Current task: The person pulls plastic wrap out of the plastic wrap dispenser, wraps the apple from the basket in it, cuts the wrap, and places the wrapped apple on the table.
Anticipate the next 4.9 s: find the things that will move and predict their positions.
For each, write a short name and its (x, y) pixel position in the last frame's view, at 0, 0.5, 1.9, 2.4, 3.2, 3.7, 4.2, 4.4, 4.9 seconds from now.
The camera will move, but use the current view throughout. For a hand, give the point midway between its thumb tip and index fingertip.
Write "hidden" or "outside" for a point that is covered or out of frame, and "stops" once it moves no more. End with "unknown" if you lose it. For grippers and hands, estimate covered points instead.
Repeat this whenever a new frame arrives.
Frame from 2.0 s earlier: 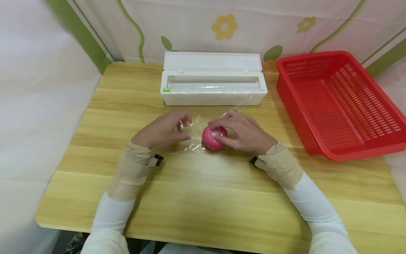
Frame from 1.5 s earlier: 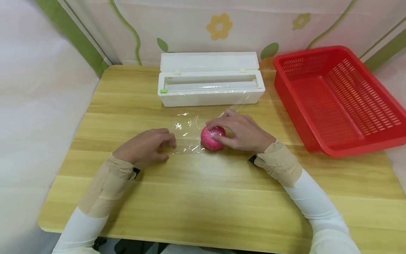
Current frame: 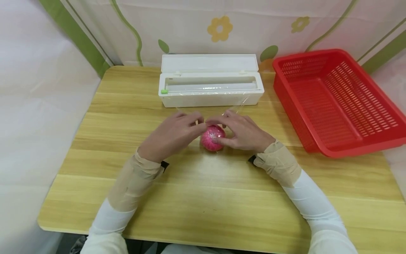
pink-red apple: (213, 138) (214, 139) (216, 140) (216, 139) (215, 133) (213, 128) (213, 124) (213, 123) (211, 119)
clear plastic wrap sheet: (213, 123) (215, 125) (216, 124) (214, 122) (213, 117) (211, 116) (212, 113) stops
left hand: (200, 129) (218, 130) (217, 136) (216, 141) (207, 133) (209, 130) (213, 126) (213, 125) (209, 121)
right hand: (210, 132) (212, 122) (211, 124) (213, 123) (218, 134) (216, 130) (214, 125) (214, 125) (216, 119)

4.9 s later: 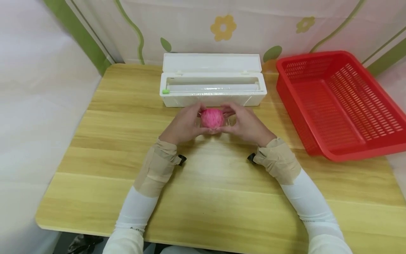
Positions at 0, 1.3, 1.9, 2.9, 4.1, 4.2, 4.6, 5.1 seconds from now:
pink-red apple: (213, 120) (212, 112) (212, 109) (213, 104) stops
left hand: (211, 122) (207, 111) (206, 114) (209, 103) stops
right hand: (218, 120) (220, 111) (219, 103) stops

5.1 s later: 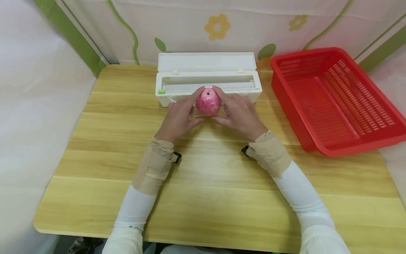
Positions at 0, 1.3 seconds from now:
pink-red apple: (208, 102) (209, 93)
left hand: (205, 105) (205, 93)
right hand: (212, 104) (213, 91)

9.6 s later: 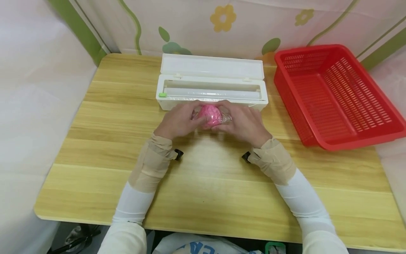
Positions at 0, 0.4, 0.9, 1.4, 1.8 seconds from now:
left hand: (209, 110) (202, 104) (213, 111) (206, 104) (166, 84)
right hand: (212, 117) (211, 111) (215, 110) (230, 100) (222, 100)

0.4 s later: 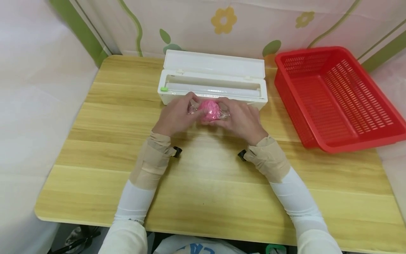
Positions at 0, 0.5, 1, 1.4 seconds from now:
left hand: (202, 106) (213, 113) (206, 105) (167, 86)
right hand: (211, 112) (215, 112) (230, 102) (223, 101)

